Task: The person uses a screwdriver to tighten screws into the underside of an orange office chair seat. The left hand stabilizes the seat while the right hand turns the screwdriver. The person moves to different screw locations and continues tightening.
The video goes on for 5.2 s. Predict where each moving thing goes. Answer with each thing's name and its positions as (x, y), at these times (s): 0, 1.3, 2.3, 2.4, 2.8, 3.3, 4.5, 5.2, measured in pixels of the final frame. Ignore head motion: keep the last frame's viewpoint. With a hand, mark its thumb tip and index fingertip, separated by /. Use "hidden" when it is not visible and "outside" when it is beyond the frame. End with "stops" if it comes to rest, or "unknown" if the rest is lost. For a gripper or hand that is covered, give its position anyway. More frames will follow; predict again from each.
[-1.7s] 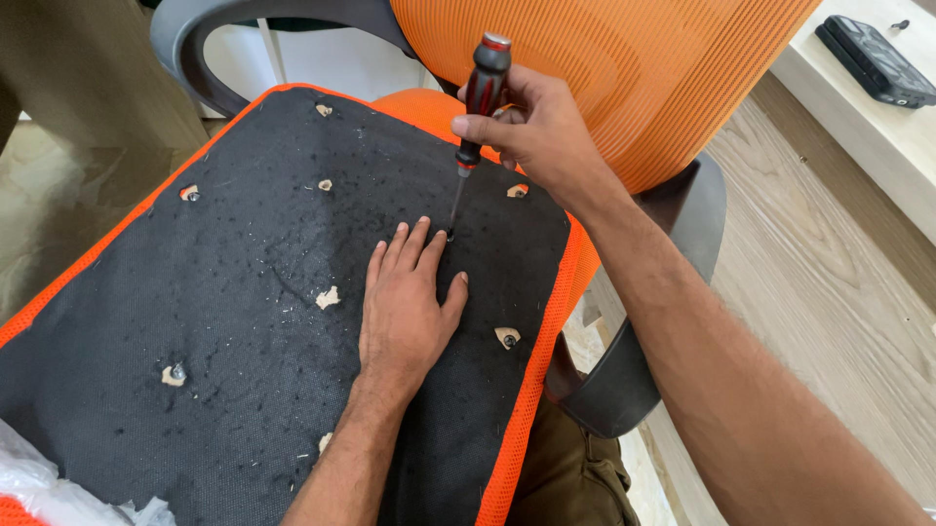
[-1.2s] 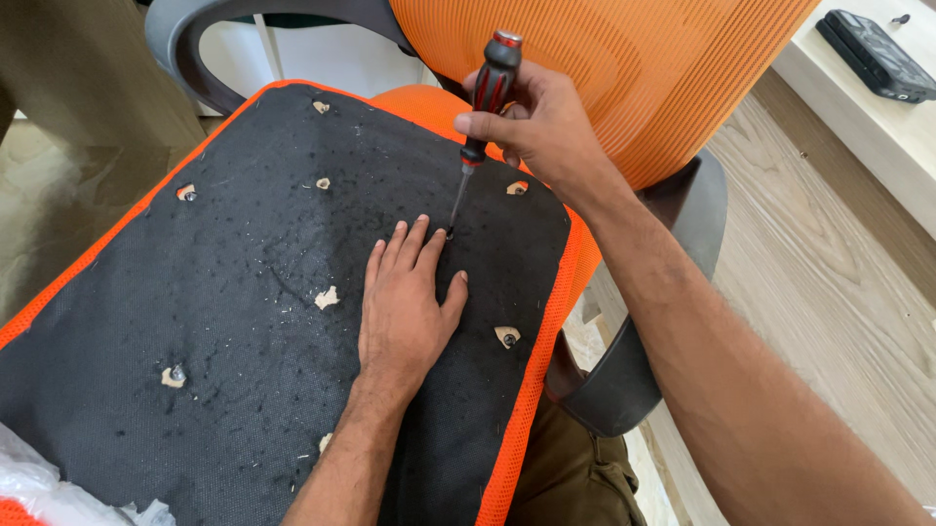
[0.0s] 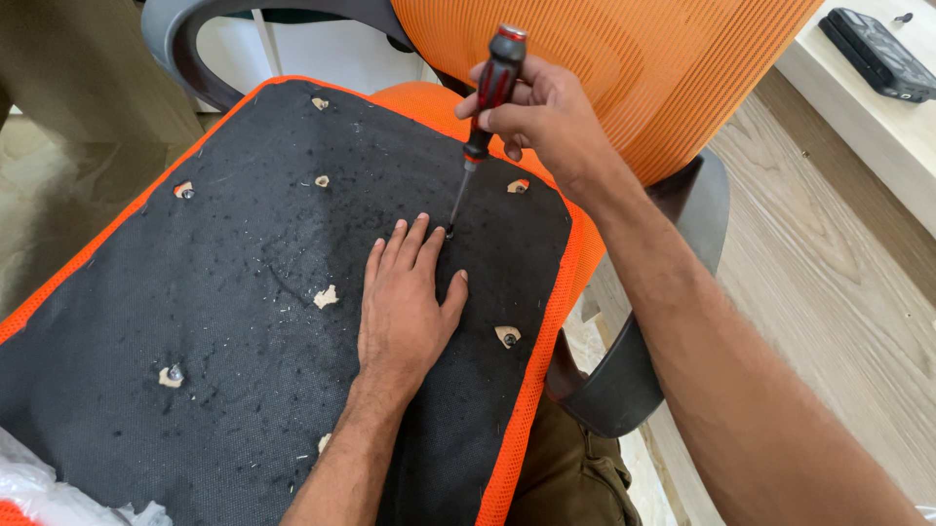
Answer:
black and red screwdriver: (484, 120) (488, 121) (489, 123) (478, 123) (491, 125) (512, 133) (496, 128) (490, 127)
right hand: (467, 116)/(472, 76) (475, 109)/(487, 74) (474, 117)/(477, 77) (482, 112)/(476, 68) (481, 116)/(485, 94) (491, 122)/(518, 85) (496, 123)/(489, 86) (494, 128)/(489, 92)

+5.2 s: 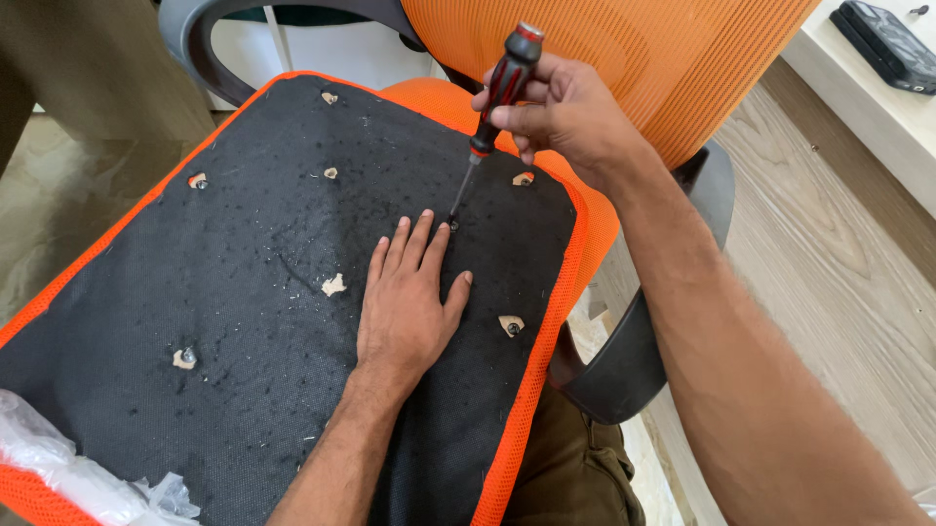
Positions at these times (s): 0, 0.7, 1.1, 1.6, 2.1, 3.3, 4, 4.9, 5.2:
right hand: (497, 119)/(492, 83) (487, 108)/(490, 70) (488, 105)/(494, 71) (489, 102)/(487, 59) (484, 104)/(482, 61) (486, 107)/(494, 59) (490, 116)/(489, 72) (465, 108)/(477, 70) (470, 122)/(468, 95)

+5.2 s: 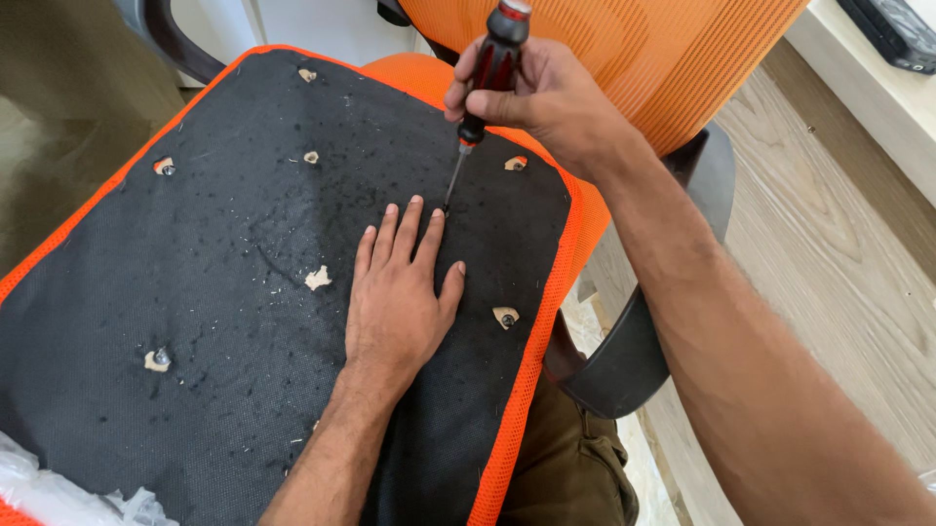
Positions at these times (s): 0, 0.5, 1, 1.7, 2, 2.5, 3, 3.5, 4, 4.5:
black and red screwdriver: (481, 99) (492, 92) (585, 67) (583, 67) (581, 65) (580, 69) (564, 65) (575, 75) (572, 71) (560, 61)
small black screw: (445, 207) (452, 199) (524, 163) stops
right hand: (463, 106)/(460, 76) (476, 65)/(499, 54) (572, 34)/(594, 29) (574, 27)/(591, 23) (571, 33)/(587, 28) (576, 33)/(592, 18) (549, 68)/(574, 19) outside/(587, 26) (561, 1)/(590, 29) (541, 23)/outside

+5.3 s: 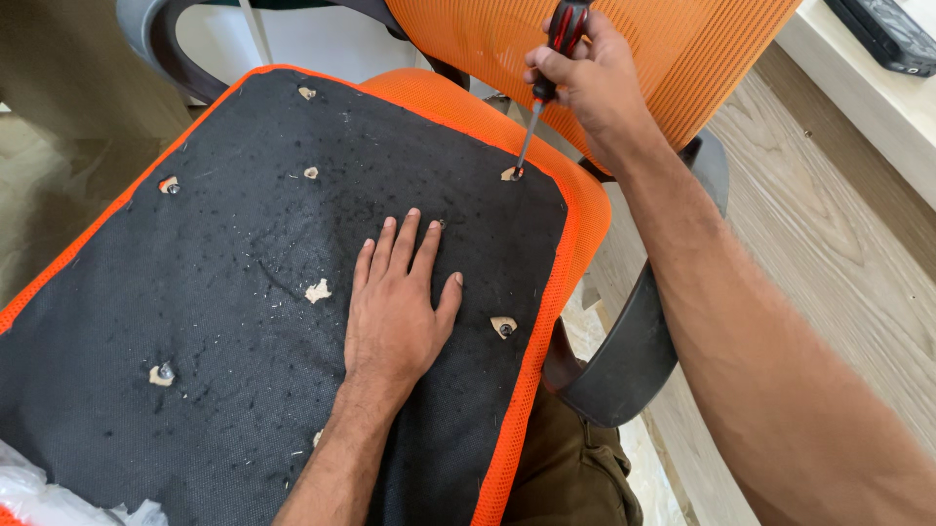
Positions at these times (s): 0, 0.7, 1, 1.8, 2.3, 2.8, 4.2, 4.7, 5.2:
black and red screwdriver: (550, 73) (552, 75) (550, 76) (560, 75) (553, 74) (577, 87) (568, 82) (583, 97) (552, 88)
right hand: (543, 56)/(551, 26) (535, 55)/(547, 38) (534, 54)/(552, 39) (547, 57)/(558, 32) (546, 70)/(566, 34) (549, 70)/(579, 55) (562, 67)/(569, 37) outside/(610, 52) outside/(560, 41)

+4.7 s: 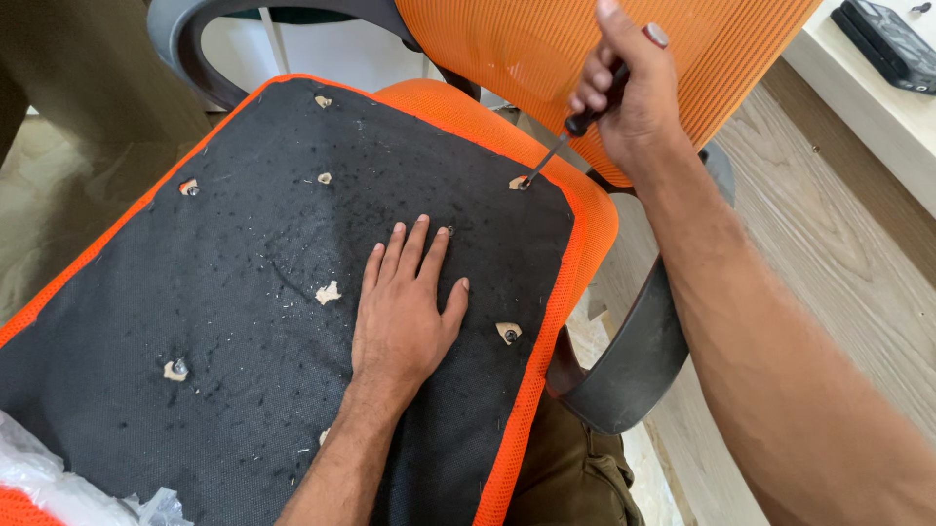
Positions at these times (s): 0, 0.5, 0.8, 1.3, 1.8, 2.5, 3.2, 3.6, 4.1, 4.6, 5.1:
black and red screwdriver: (591, 108) (561, 99) (571, 96) (545, 91) (545, 93) (580, 96) (563, 87) (568, 90) (572, 98) (579, 105) (563, 94)
right hand: (610, 7)/(618, 65) (547, 11)/(569, 54) (592, 9)/(584, 51) (522, 14)/(524, 57) (529, 17)/(554, 54) (587, 16)/(594, 48) (541, 80)/(564, 67) (551, 103)/(568, 61) (573, 32)/(581, 51) (578, 48)/(590, 65) (548, 19)/(573, 57)

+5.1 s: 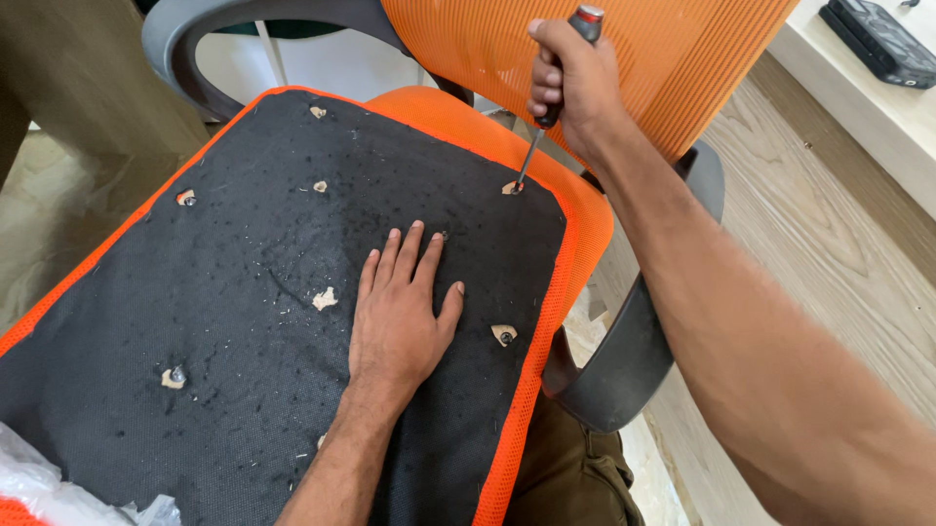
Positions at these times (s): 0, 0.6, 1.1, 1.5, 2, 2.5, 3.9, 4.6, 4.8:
black and red screwdriver: (554, 99) (563, 95) (551, 93) (555, 96) (555, 87) (556, 90) (563, 91) (557, 87) (570, 88)
right hand: (537, 26)/(564, 63) (563, 17)/(568, 37) (544, 19)/(557, 27) (546, 25)/(555, 50) (554, 28)/(571, 27) (557, 31)/(569, 41) (553, 61)/(568, 49) (544, 68)/(562, 49) (556, 64)/(570, 49)

